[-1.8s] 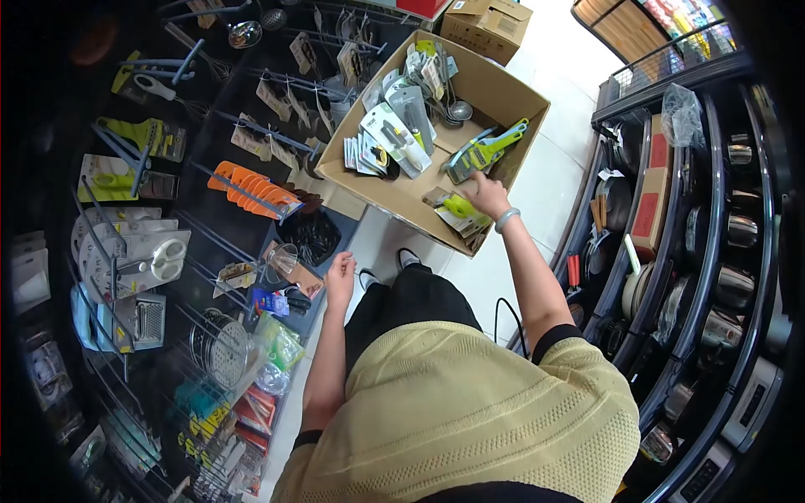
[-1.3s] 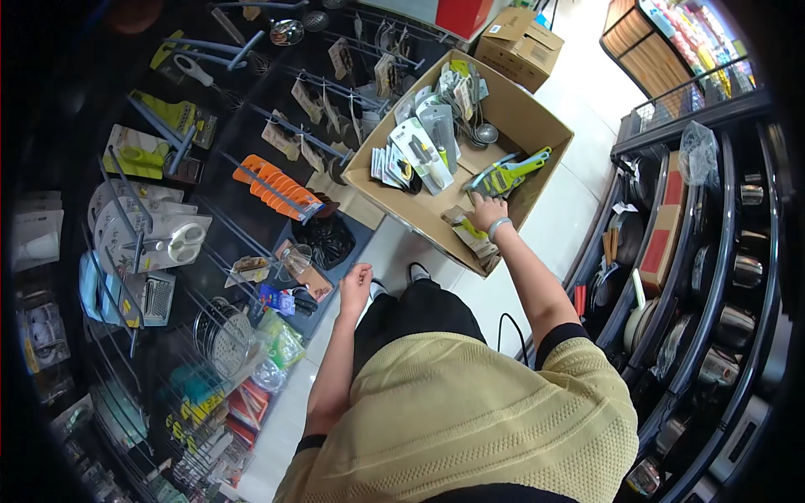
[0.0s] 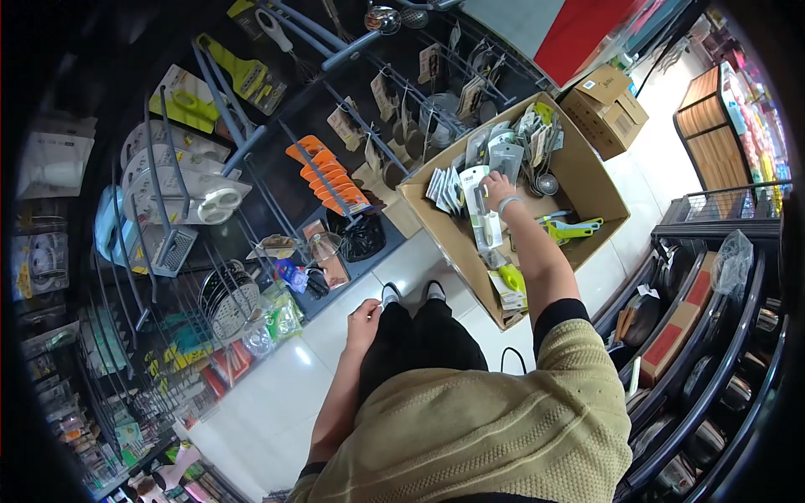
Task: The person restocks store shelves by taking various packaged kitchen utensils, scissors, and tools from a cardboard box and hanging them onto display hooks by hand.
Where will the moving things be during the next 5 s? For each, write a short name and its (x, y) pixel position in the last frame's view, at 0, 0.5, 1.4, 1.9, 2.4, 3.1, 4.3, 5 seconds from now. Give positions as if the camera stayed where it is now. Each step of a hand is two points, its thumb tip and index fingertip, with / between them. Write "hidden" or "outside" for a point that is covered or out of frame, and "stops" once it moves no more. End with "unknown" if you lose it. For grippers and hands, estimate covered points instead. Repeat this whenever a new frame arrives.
knife on white card: (482, 207) (485, 217) (250, 375) (158, 397) (137, 346) (118, 289) hidden (107, 298)
green-handled knife on grey card: (506, 161) (506, 161) (506, 161) (506, 161) (506, 161) (501, 172) (502, 165) (265, 291)
left hand: (380, 308)/(378, 303) (374, 323)/(373, 319) (263, 364)/(259, 353) (141, 387)/(144, 381) (120, 331)/(123, 326) (132, 308)/(134, 309) (298, 257)/(301, 255) (222, 319)/(216, 312)
right hand: (491, 195)/(484, 183) (483, 174)/(482, 172) (242, 380)/(239, 372) (243, 418)/(221, 409) (268, 382)/(249, 369) (473, 214)/(482, 199) (527, 182)/(526, 181) (266, 373)/(242, 363)

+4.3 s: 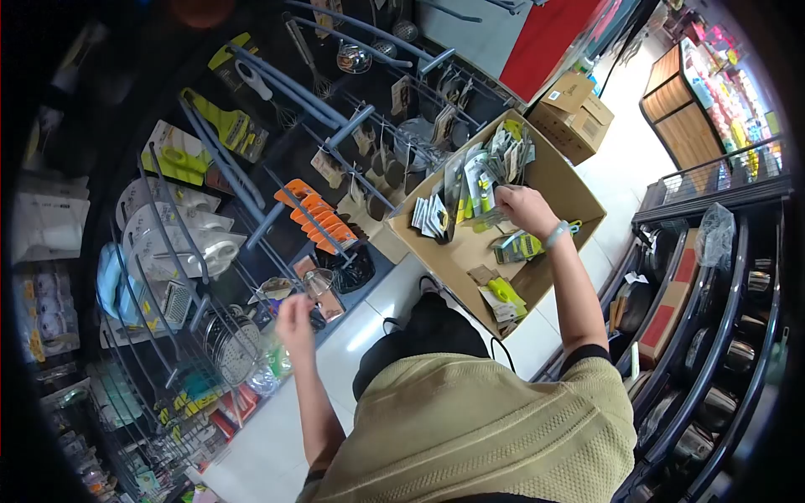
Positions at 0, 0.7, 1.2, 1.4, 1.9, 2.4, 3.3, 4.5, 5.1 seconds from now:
green-handled knife on grey card: (479, 186) (276, 330) (195, 402) (195, 403) (139, 347) (148, 336) stops
left hand: (303, 300)/(305, 297) (240, 366)/(233, 360) (169, 430)/(170, 427) (169, 429)/(168, 426) (131, 363)/(139, 367) (150, 378)/(155, 382) (322, 324)/(320, 319) (340, 318)/(341, 315) (363, 317)/(363, 315)
right hand: (505, 204)/(504, 203) (300, 411)/(278, 405) (303, 424)/(292, 423) (305, 417)/(295, 414) (325, 397)/(313, 390) (414, 306)/(408, 293) (522, 150)/(532, 141) (527, 148)/(529, 141) (527, 132)/(533, 135)

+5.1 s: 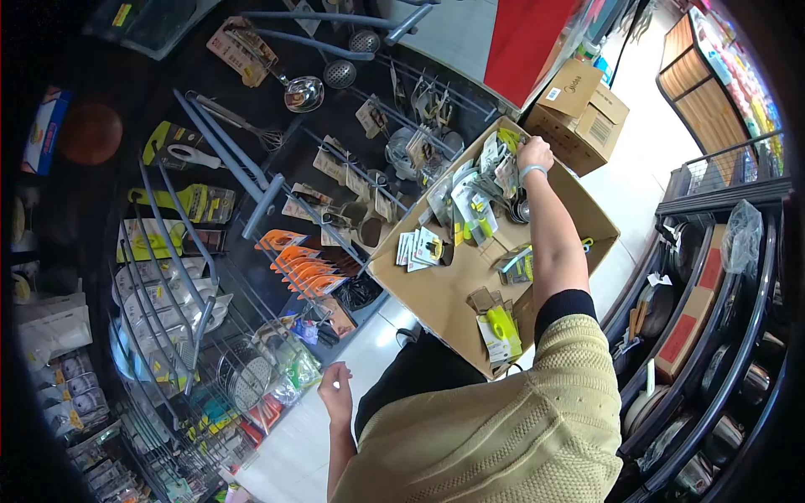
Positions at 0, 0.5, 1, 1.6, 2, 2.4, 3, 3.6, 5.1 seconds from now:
steel skimmer with pale tag: (519, 189) (531, 194) (562, 215) (562, 222) (454, 188) (432, 149) (346, 71) (315, 62) (321, 64)
left hand: (343, 369)/(344, 366) (342, 364)/(342, 360) (347, 356)/(347, 352) (398, 323)/(391, 299) (409, 316)/(405, 295) stops
right hand: (522, 144)/(530, 146) (545, 150)/(549, 153) (567, 181)/(573, 176) (577, 162)/(582, 140) (455, 76)/(469, 36) (434, 44)/(455, 11) (337, 13)/outside (326, 22)/outside (520, 175)/(522, 162)

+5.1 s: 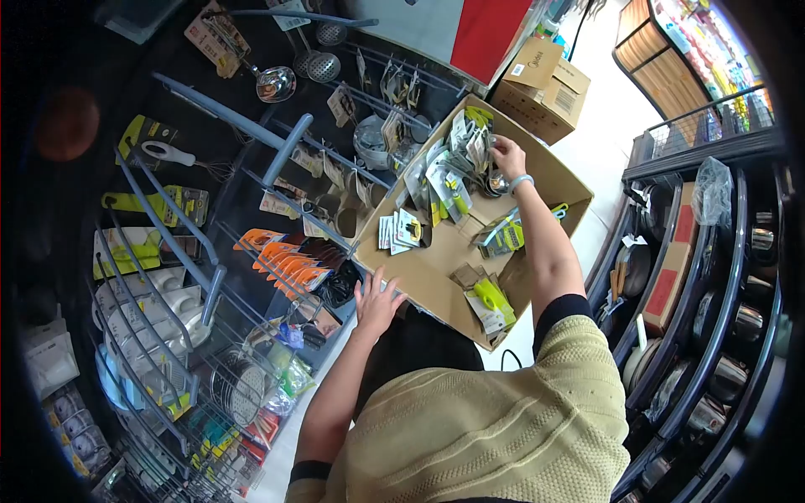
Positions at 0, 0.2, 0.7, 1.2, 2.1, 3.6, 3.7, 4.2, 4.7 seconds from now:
steel ladle on printed card: hidden hidden (489, 154) (502, 156) (503, 156) (413, 216) (414, 216) (417, 113) (393, 71)
steel ladle on printed card: hidden hidden hidden hidden (499, 161) (405, 214) (400, 217) (320, 220) (345, 222)
left hand: (403, 297)/(397, 279) (403, 297)/(397, 279) (404, 296)/(398, 278) (404, 298)/(397, 279) (403, 297)/(397, 279) (402, 286)/(405, 282) (392, 286)/(400, 281) (329, 295)/(346, 290) (349, 293)/(358, 297)
right hand: (492, 149)/(493, 136) (490, 144)/(491, 127) (491, 138)/(482, 129) (520, 144)/(517, 132) (531, 148)/(533, 139) (378, 292)/(389, 216) (389, 298)/(387, 223) (370, 169)/(436, 95) (336, 109)/(416, 37)

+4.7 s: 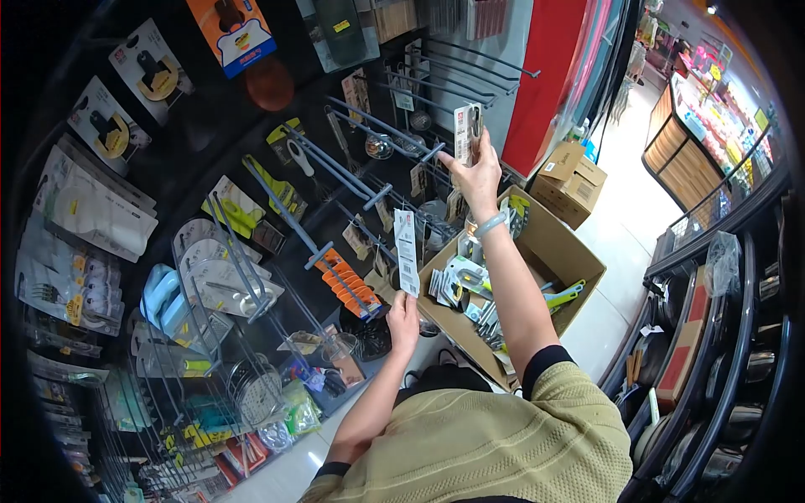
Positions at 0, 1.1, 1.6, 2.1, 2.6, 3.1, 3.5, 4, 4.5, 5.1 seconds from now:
steel ladle on printed card: (468, 148) (374, 108) (378, 119) stops
steel ladle on printed card: (407, 262) (385, 279) (400, 255) (471, 175) (455, 146) (400, 119) (399, 129) stops
left hand: (410, 294)/(415, 301) (383, 308)/(387, 308) (397, 281)/(403, 281) (445, 266)/(444, 261) (435, 287)/(438, 289) (421, 292)/(423, 296) (415, 300)/(417, 305) (438, 318)/(424, 316) stops
right hand: (441, 156)/(485, 128) (355, 115)/(382, 90) (400, 191)/(399, 172) (447, 188)/(493, 149) (434, 158)/(478, 120) (377, 124)/(398, 98) (374, 128)/(404, 91) (510, 259)/(515, 257) (495, 320)/(506, 320) (497, 315)/(501, 317)

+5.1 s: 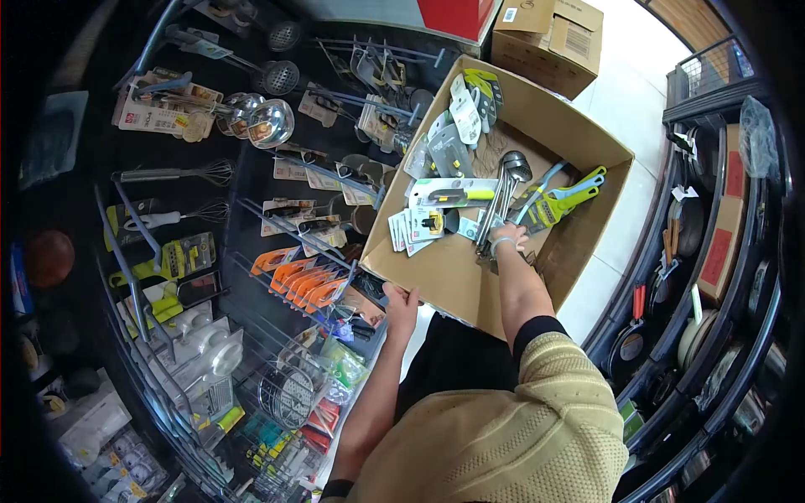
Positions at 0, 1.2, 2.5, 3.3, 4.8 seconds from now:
bunch of steel ladles: (501, 201) (501, 200) (500, 196) (495, 201) (478, 289)
left hand: (415, 288)/(401, 291) (415, 287)/(402, 290) (417, 286)/(403, 285) (415, 286)/(402, 286) (444, 263)/(445, 226)
right hand: (497, 229)/(504, 227) (487, 217)/(495, 219) (496, 189)/(489, 193) (505, 177)/(502, 185) (465, 331)/(473, 336)

